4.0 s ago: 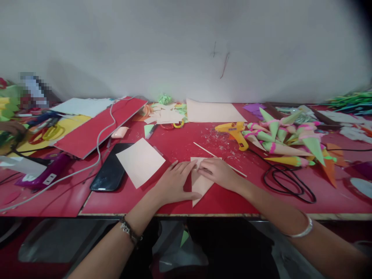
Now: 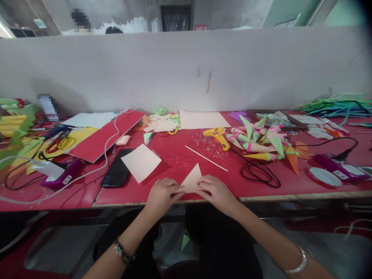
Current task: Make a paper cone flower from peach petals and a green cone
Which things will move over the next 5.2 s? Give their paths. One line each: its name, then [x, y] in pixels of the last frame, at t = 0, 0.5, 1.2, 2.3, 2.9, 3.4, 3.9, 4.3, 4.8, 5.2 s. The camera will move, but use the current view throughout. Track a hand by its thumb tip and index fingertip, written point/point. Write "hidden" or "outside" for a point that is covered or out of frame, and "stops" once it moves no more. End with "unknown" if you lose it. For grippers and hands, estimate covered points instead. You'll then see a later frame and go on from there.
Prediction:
peach paper sheet: [192, 181] [193, 179] [192, 180] [193, 182] [197, 185] [202, 185] [198, 188] stops
peach paper strip: hidden hidden hidden hidden hidden hidden hidden [206, 186] [218, 187] [228, 182]
left hand: [184, 194]/[181, 193] [180, 188]/[173, 191] [166, 199]/[180, 194] [161, 204]/[179, 196] [191, 190]/[194, 178] [192, 186]/[194, 175] [195, 185]/[195, 175] [195, 185]/[196, 176] [195, 185]/[196, 172] [195, 186]/[195, 172]
right hand: [195, 192]/[197, 194] [196, 186]/[202, 190] [197, 185]/[197, 183] [219, 187]/[207, 183] [204, 179]/[200, 186] [202, 169]/[200, 168] [205, 176]/[202, 178] [206, 186]/[204, 177] [221, 191]/[217, 192] [233, 184]/[228, 183]

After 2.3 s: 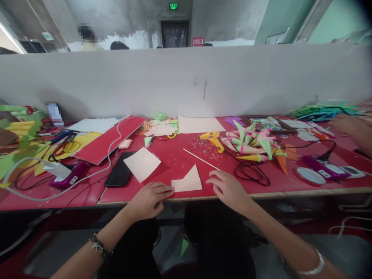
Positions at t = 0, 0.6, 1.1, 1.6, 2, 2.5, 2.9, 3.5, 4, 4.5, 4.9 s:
peach paper sheet: [191, 181] [193, 184] [199, 184] [195, 186] [194, 188] [193, 187] [193, 188] [188, 188] [185, 178] [192, 191] [193, 187]
peach paper strip: hidden hidden hidden hidden [203, 185] [214, 186] [223, 181] [165, 131] stops
left hand: [161, 201]/[177, 194] [188, 187]/[191, 176] [190, 185]/[191, 175] [193, 184]/[192, 175] [192, 184]/[193, 176] [192, 184]/[193, 172] [192, 185]/[192, 173] [188, 192]/[186, 170] [176, 186]/[183, 172] [189, 192]/[192, 191] [184, 196]/[188, 192]
right hand: [214, 185]/[203, 182] [200, 178]/[196, 184] [199, 169]/[197, 169] [201, 176]/[199, 178] [202, 184]/[201, 177] [216, 189]/[213, 190] [226, 181]/[221, 182] [166, 127]/[166, 127] [173, 128]/[170, 129] [205, 193]/[193, 190] [201, 193]/[197, 194]

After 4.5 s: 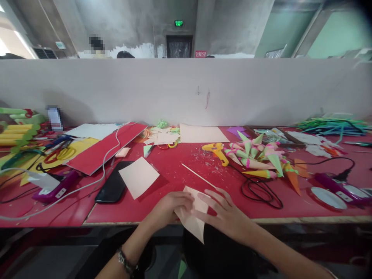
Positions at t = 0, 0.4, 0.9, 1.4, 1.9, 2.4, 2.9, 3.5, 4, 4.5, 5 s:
peach paper sheet: [194, 212] [194, 207] [190, 198] [189, 198] [189, 198] [188, 198] [188, 198] [190, 196] [189, 198] [190, 198] [189, 188]
left hand: [190, 214]/[193, 212] [184, 218]/[189, 213] [178, 206]/[177, 211] [176, 199]/[171, 208] [176, 199]/[171, 207] [177, 199]/[171, 205] [173, 209]/[183, 194] [169, 210]/[184, 192] [170, 209]/[184, 192] [170, 211]/[183, 188] [181, 198]/[185, 188]
right hand: [209, 215]/[195, 211] [204, 216]/[199, 216] [202, 199]/[205, 207] [201, 195]/[209, 205] [202, 194]/[208, 204] [202, 193]/[206, 201] [201, 194]/[205, 200] [181, 223]/[173, 214] [201, 216]/[196, 210] [223, 207]/[220, 205] [199, 197]/[193, 189]

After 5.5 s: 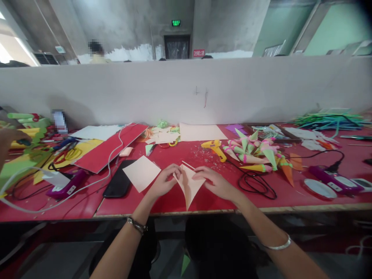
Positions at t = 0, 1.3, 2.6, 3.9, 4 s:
peach paper sheet: [189, 184] [181, 161] [178, 168] [175, 174] [175, 175]
left hand: [179, 177]/[178, 181] [179, 167]/[180, 172] [177, 176]/[178, 176] [179, 174]/[184, 170] [178, 174]/[184, 170]
right hand: [204, 182]/[193, 180] [186, 165]/[186, 168] [180, 176]/[179, 178] [186, 171]/[189, 171] [186, 171]/[188, 167]

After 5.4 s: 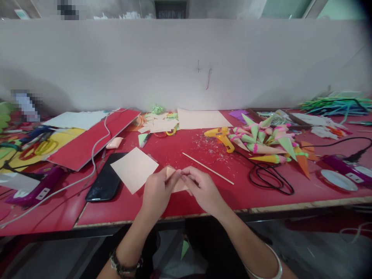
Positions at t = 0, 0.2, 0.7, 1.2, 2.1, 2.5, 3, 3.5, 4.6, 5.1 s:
peach paper sheet: [177, 179] [177, 174] [184, 167] [181, 169] [176, 182] [184, 180] [184, 179] [183, 181] [189, 171] [188, 168]
left hand: [179, 172]/[166, 187] [181, 173]/[173, 182] [173, 169]/[170, 188] [176, 176]/[165, 187] [168, 177]/[161, 195] [177, 180]/[171, 198] [181, 182]/[173, 201] [172, 173]/[170, 194] [188, 179]/[190, 194] [190, 177]/[193, 191]
right hand: [182, 177]/[179, 181] [185, 173]/[183, 176] [192, 167]/[190, 170] [191, 168]/[188, 170] [179, 195]/[173, 181] [180, 181]/[183, 182] [186, 175]/[184, 171] [183, 188]/[173, 181] [191, 169]/[193, 159] [193, 169]/[195, 184]

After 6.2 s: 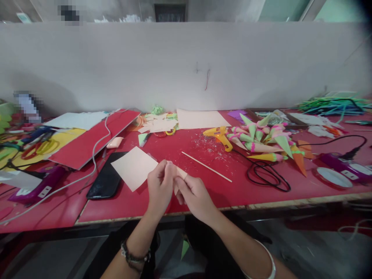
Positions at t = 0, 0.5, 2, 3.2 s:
peach paper sheet: [179, 174] [185, 168] [183, 159] [183, 159]
peach paper sheet: [135, 167] [135, 167] [166, 154] [193, 185]
left hand: [169, 162]/[168, 179] [179, 170]/[174, 183] [156, 170]/[167, 156] [191, 199]/[188, 170]
right hand: [176, 178]/[178, 196] [192, 165]/[191, 176] [203, 166]/[205, 140] [194, 179]/[196, 182]

